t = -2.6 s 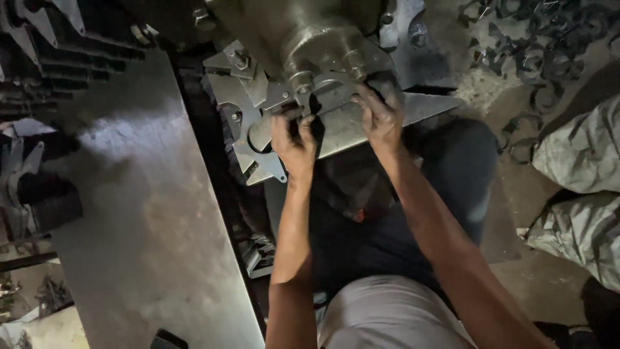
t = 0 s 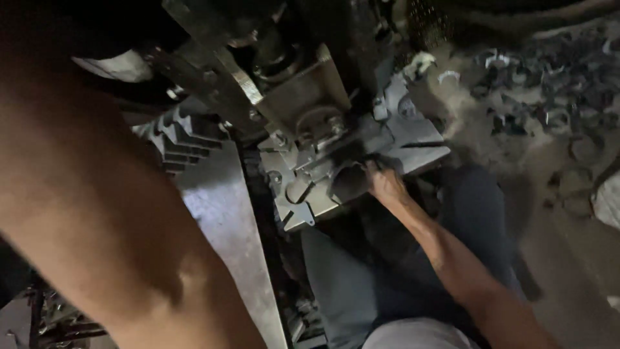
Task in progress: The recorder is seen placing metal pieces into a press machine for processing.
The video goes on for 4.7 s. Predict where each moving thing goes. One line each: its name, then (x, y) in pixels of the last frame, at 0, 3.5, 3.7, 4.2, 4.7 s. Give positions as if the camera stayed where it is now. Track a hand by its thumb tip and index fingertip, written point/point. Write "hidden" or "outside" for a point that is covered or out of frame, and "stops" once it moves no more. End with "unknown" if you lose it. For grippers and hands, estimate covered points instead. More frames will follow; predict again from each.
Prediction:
curved flat metal plate: (347, 163) (351, 172) (363, 167) (420, 144) hidden
curved flat metal plate: (286, 205) (286, 205) (286, 205) (286, 205) (314, 169)
right hand: (370, 177)/(371, 166) (361, 192)/(366, 193) (390, 183)/(390, 187) (455, 151)/(453, 138) (581, 88)/(558, 89)

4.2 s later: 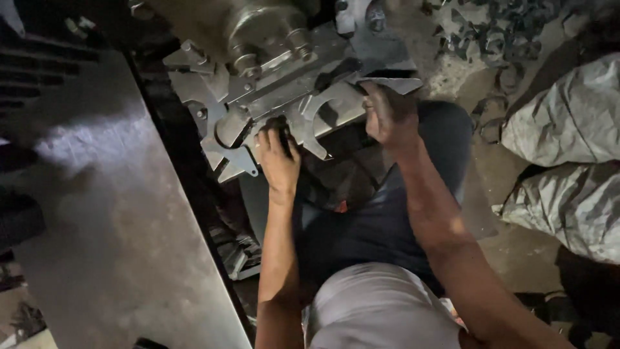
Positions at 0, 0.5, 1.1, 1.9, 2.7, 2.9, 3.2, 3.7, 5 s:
curved flat metal plate: (215, 148) (226, 130) (216, 119) (269, 113) (266, 105) (260, 110) (277, 112) (289, 101) (286, 72)
left hand: (288, 136)/(278, 123) (221, 131)/(198, 132) (215, 121)/(201, 134) (267, 120)/(264, 126) (273, 131)/(261, 125) (270, 132)/(255, 125) (278, 140)/(248, 134) (265, 108)/(253, 99) (300, 121)/(295, 112)
right hand: (367, 100)/(364, 85) (483, 23)/(464, 24) (298, 135)/(298, 124) (303, 124)/(299, 139) (294, 114)/(295, 131) (288, 118)/(286, 129) (309, 103)/(307, 122) (335, 99)/(329, 101) (289, 88)/(302, 41)

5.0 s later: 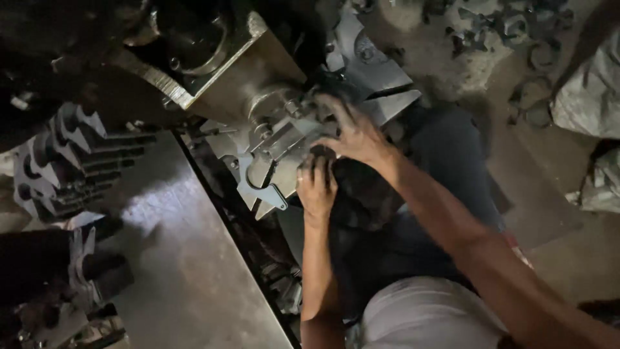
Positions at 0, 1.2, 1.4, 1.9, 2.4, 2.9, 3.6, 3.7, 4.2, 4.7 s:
curved flat metal plate: (308, 124) (317, 111) (318, 108) (310, 108) (314, 110) (314, 111) (315, 112) (313, 111) (313, 120) (336, 121)
curved flat metal plate: (245, 188) (245, 188) (245, 188) (245, 188) (245, 188) (245, 188) (245, 188) (245, 188) (245, 169) (251, 168)
left hand: (325, 161)/(320, 153) (300, 151)/(298, 147) (300, 151)/(294, 146) (303, 151)/(296, 144) (299, 149)/(298, 144) (298, 151)/(297, 146) (303, 150)/(295, 144) (306, 153)/(297, 147) (268, 168)/(261, 161) (256, 167)/(234, 170)
right hand: (312, 137)/(321, 97) (356, 118)/(347, 107) (350, 118)/(356, 106) (342, 120)/(341, 107) (346, 118)/(340, 106) (349, 118)/(342, 107) (341, 121)/(342, 107) (339, 122)/(339, 107) (347, 120)/(342, 112) (375, 119)/(371, 112)

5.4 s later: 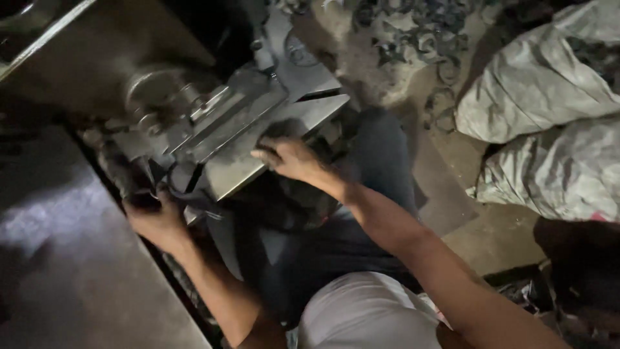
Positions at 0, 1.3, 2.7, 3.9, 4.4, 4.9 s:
curved flat metal plate: (165, 190) (225, 150) (222, 91) (226, 95) (212, 106) (232, 118)
left hand: (165, 184)/(146, 189) (239, 166)/(228, 162) (231, 154)/(230, 149) (223, 124)/(223, 102) (217, 152)/(196, 145) (217, 153)/(211, 148)
right hand: (256, 153)/(261, 144) (263, 142)/(269, 156) (243, 145)/(228, 133) (250, 117)/(251, 100) (260, 117)/(249, 105) (270, 118)/(263, 111)

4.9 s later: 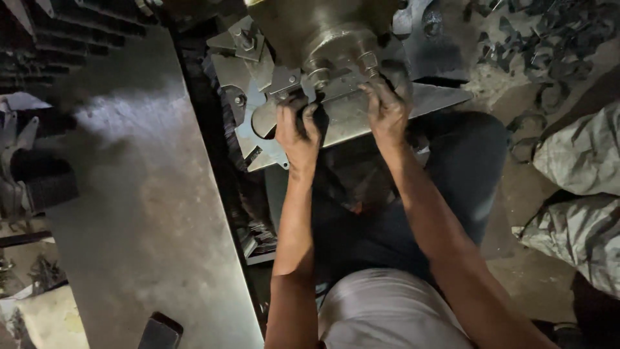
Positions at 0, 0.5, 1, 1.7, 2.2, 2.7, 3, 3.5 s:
curved flat metal plate: (246, 133) (248, 117) (266, 109) (293, 99) (288, 95) (326, 79) (312, 84) (337, 37)
left hand: (307, 108)/(304, 101) (239, 119)/(232, 117) (260, 115)/(244, 111) (301, 111)/(296, 108) (308, 121)/(297, 117) (294, 93)/(292, 83) (295, 92)/(293, 83) (305, 102)/(305, 96)
right hand: (371, 85)/(366, 75) (374, 88)/(376, 69) (394, 92)/(384, 113) (332, 112)/(329, 130) (333, 99)/(329, 121) (362, 85)/(354, 91) (340, 111)/(332, 113) (326, 97)/(318, 82)

